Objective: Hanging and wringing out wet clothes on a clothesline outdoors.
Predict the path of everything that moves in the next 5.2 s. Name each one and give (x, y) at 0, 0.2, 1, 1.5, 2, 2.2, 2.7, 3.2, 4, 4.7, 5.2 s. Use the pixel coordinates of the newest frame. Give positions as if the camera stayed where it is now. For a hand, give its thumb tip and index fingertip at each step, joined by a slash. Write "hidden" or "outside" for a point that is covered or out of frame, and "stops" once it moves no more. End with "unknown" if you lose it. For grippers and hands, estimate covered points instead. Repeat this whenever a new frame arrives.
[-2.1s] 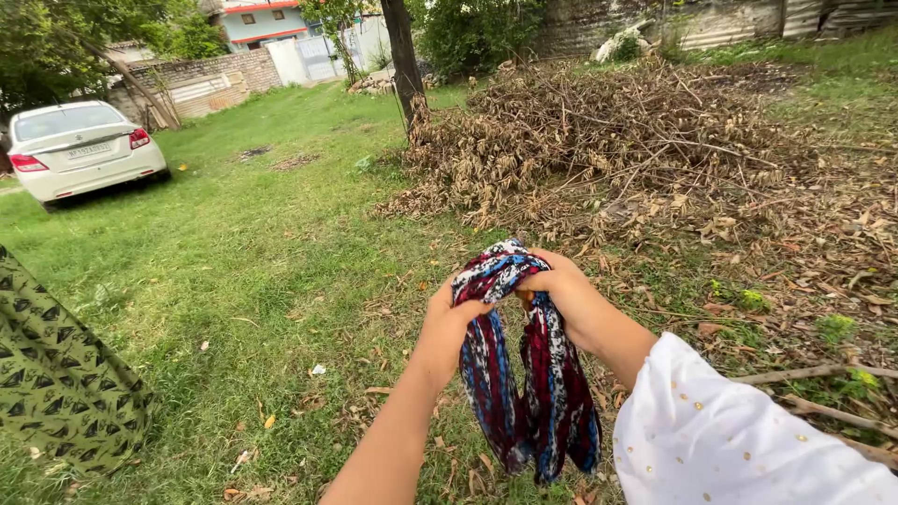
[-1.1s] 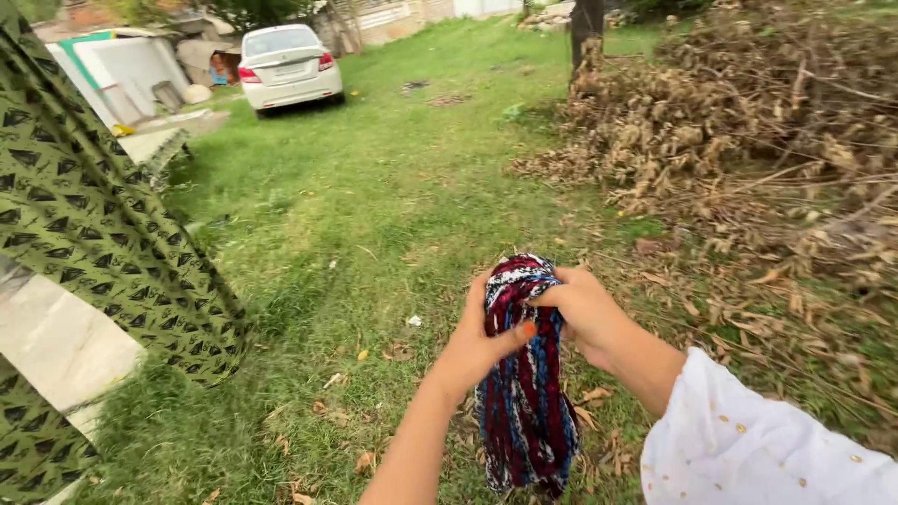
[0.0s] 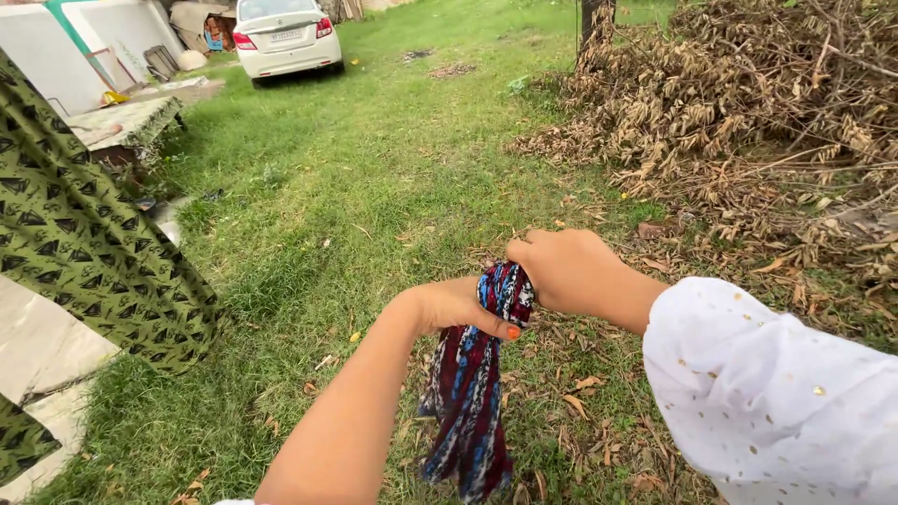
maroon, blue and white patterned cloth: (474, 368) (495, 369) (495, 381) (498, 357) (491, 364) (505, 360) (544, 378) (523, 369) (497, 370) (481, 283) (466, 263)
left hand: (514, 339)/(521, 315) (521, 353)/(515, 256) (526, 327)/(527, 302) (521, 327)/(527, 279) (511, 299)/(510, 273) (537, 305)/(527, 270) (537, 354)/(540, 335) (560, 338)/(531, 282) (505, 290)/(507, 303) (478, 282)/(495, 188) (471, 204)/(472, 197)
right hand: (537, 284)/(521, 262) (542, 325)/(554, 320) (545, 287)/(517, 253) (544, 335)/(544, 321) (541, 303)/(495, 256) (536, 285)/(515, 247) (557, 279)/(533, 259) (566, 291)/(548, 255) (528, 275)/(490, 244) (568, 282)/(576, 265) (545, 285)/(541, 284)

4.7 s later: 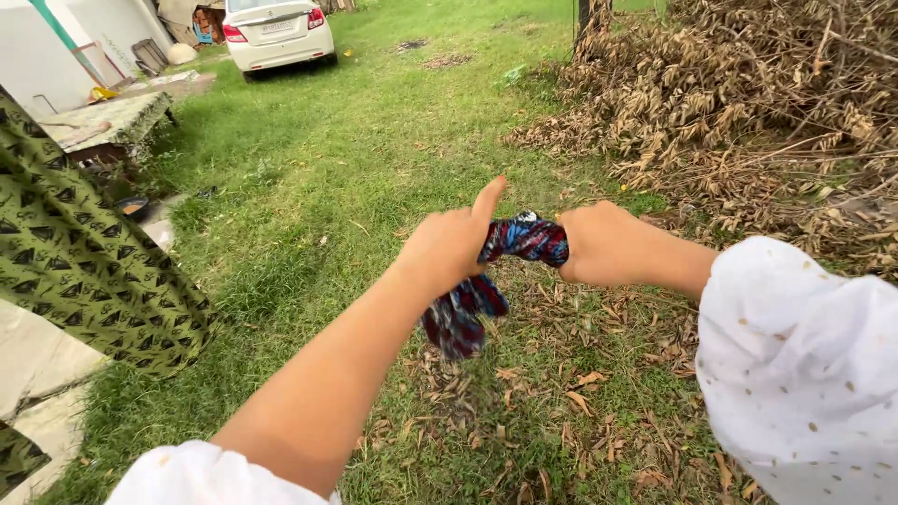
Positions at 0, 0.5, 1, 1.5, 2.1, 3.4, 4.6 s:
maroon, blue and white patterned cloth: (484, 274) (469, 254) (478, 243) (487, 271) (503, 296) (530, 321) (520, 290)
left hand: (480, 273)/(496, 179) (473, 195)/(474, 188) (475, 200)/(478, 186) (487, 258)/(483, 221) (507, 240)/(494, 246) (512, 233)/(561, 296) (463, 230)/(472, 207)
right hand: (571, 271)/(578, 254) (548, 273)/(544, 273) (550, 269)/(546, 273) (563, 289)/(569, 280) (554, 289)/(506, 222) (583, 228)/(565, 210) (509, 283)/(501, 290)

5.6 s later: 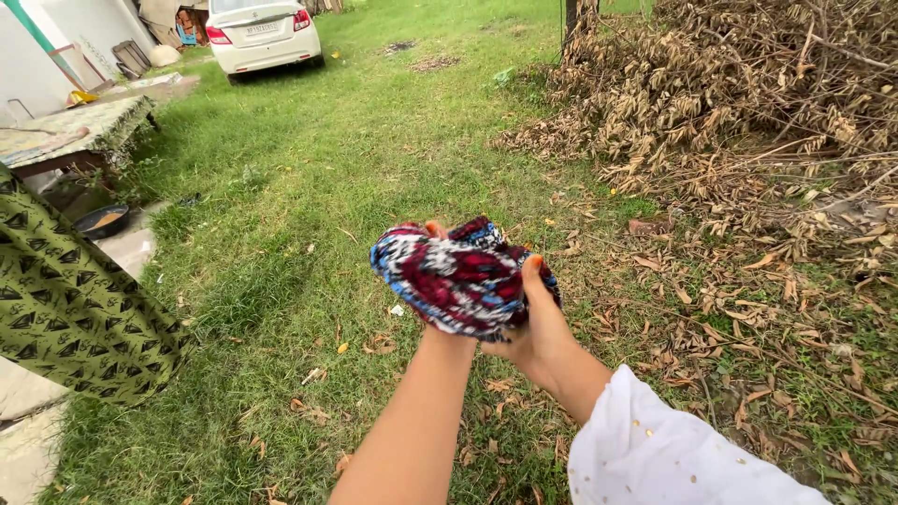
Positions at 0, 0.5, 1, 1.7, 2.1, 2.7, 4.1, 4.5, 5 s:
maroon, blue and white patterned cloth: (460, 278) (447, 274) (426, 262) (408, 277) (406, 268) (400, 269) (488, 303) (461, 312) (473, 337)
left hand: (432, 238)/(451, 238) (418, 229)/(456, 224) (489, 250)/(503, 242) (428, 240)/(434, 221) (437, 226)/(444, 212) (442, 234)/(451, 224) (482, 248)/(503, 259) (470, 272)/(478, 273) (462, 307)/(469, 305)
right hand: (536, 258)/(502, 270) (583, 186)/(546, 197) (504, 209)/(503, 210) (511, 228)/(498, 244) (505, 216)/(469, 227) (487, 240)/(518, 233) (497, 326)/(474, 301) (529, 297)/(513, 293) (542, 308)/(510, 307)

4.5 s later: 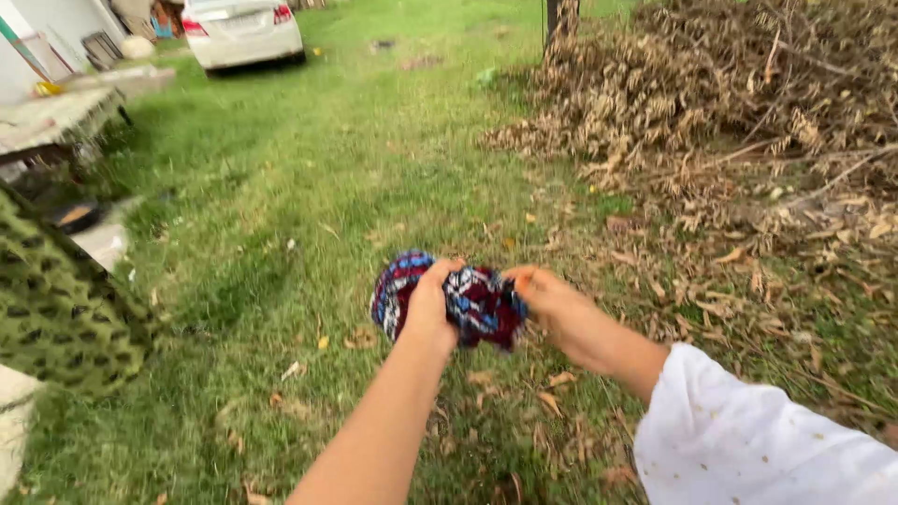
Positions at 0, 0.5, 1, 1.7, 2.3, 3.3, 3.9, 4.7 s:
maroon, blue and white patterned cloth: (452, 299) (463, 323) (468, 336) (487, 342) (481, 304) (491, 285) (482, 315) (506, 374)
left hand: (460, 261)/(468, 262) (453, 294)/(459, 293) (460, 310)/(459, 305) (469, 307)/(496, 301) (506, 272)/(502, 285) (513, 307)/(512, 317) (510, 319)/(512, 331) (469, 322)/(495, 347)
right hand: (519, 282)/(502, 280) (531, 293)/(499, 294) (511, 300)/(488, 305) (490, 329)/(516, 298) (489, 384)/(468, 382) (490, 409)/(493, 403) (503, 425)/(488, 424) (515, 389)/(515, 360)

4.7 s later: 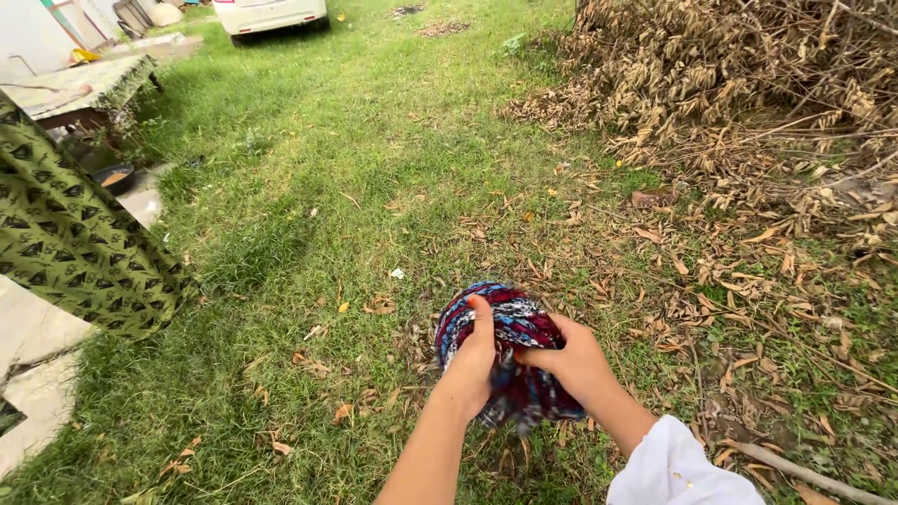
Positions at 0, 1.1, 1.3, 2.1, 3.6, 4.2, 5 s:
maroon, blue and white patterned cloth: (511, 344) (451, 325) (479, 286) (456, 328) (492, 312) (500, 310) (462, 255)
left hand: (475, 291)/(502, 318) (385, 276)/(444, 265) (498, 286)/(495, 274) (517, 328)/(517, 285) (517, 297)/(522, 241) (528, 236)/(522, 228) (465, 218)/(470, 206)
right hand: (519, 358)/(520, 331) (507, 329)/(505, 297) (476, 378)/(498, 296) (540, 299)/(546, 266) (531, 291)/(536, 220) (539, 218)/(521, 169) (556, 238)/(539, 175)

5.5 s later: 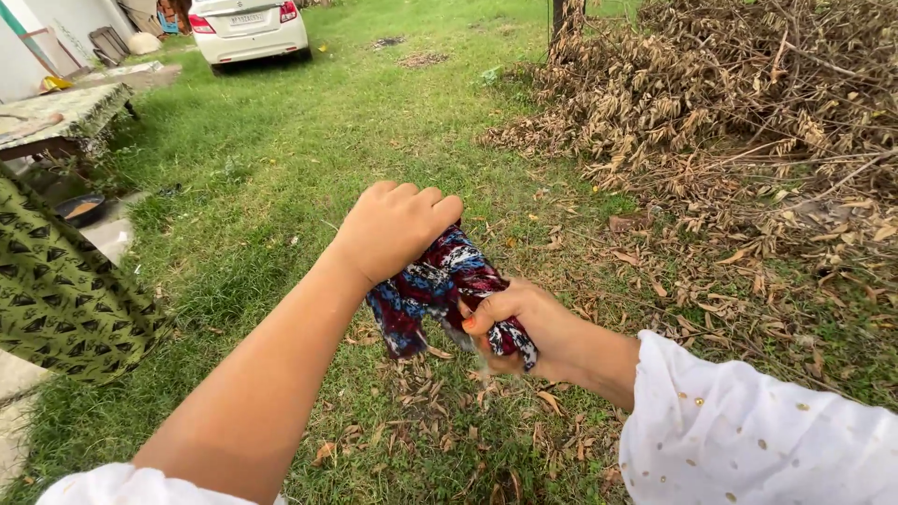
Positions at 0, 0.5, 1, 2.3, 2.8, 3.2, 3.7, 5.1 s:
maroon, blue and white patterned cloth: (446, 283) (443, 282) (457, 310) (494, 315) (496, 296) (496, 295) (477, 310) (492, 271)
left hand: (437, 222)/(440, 218) (434, 238)/(440, 232) (449, 268)/(454, 265) (463, 290)/(467, 277) (472, 300)/(475, 295) (475, 293)/(478, 297) (453, 256)/(464, 261) (468, 172)/(462, 183)
right hand: (475, 323)/(478, 322) (460, 325)/(452, 320) (470, 343)/(463, 340) (527, 313)/(506, 314) (510, 302)/(500, 302) (519, 297)/(506, 296) (489, 317)/(511, 290) (518, 144)/(526, 143)

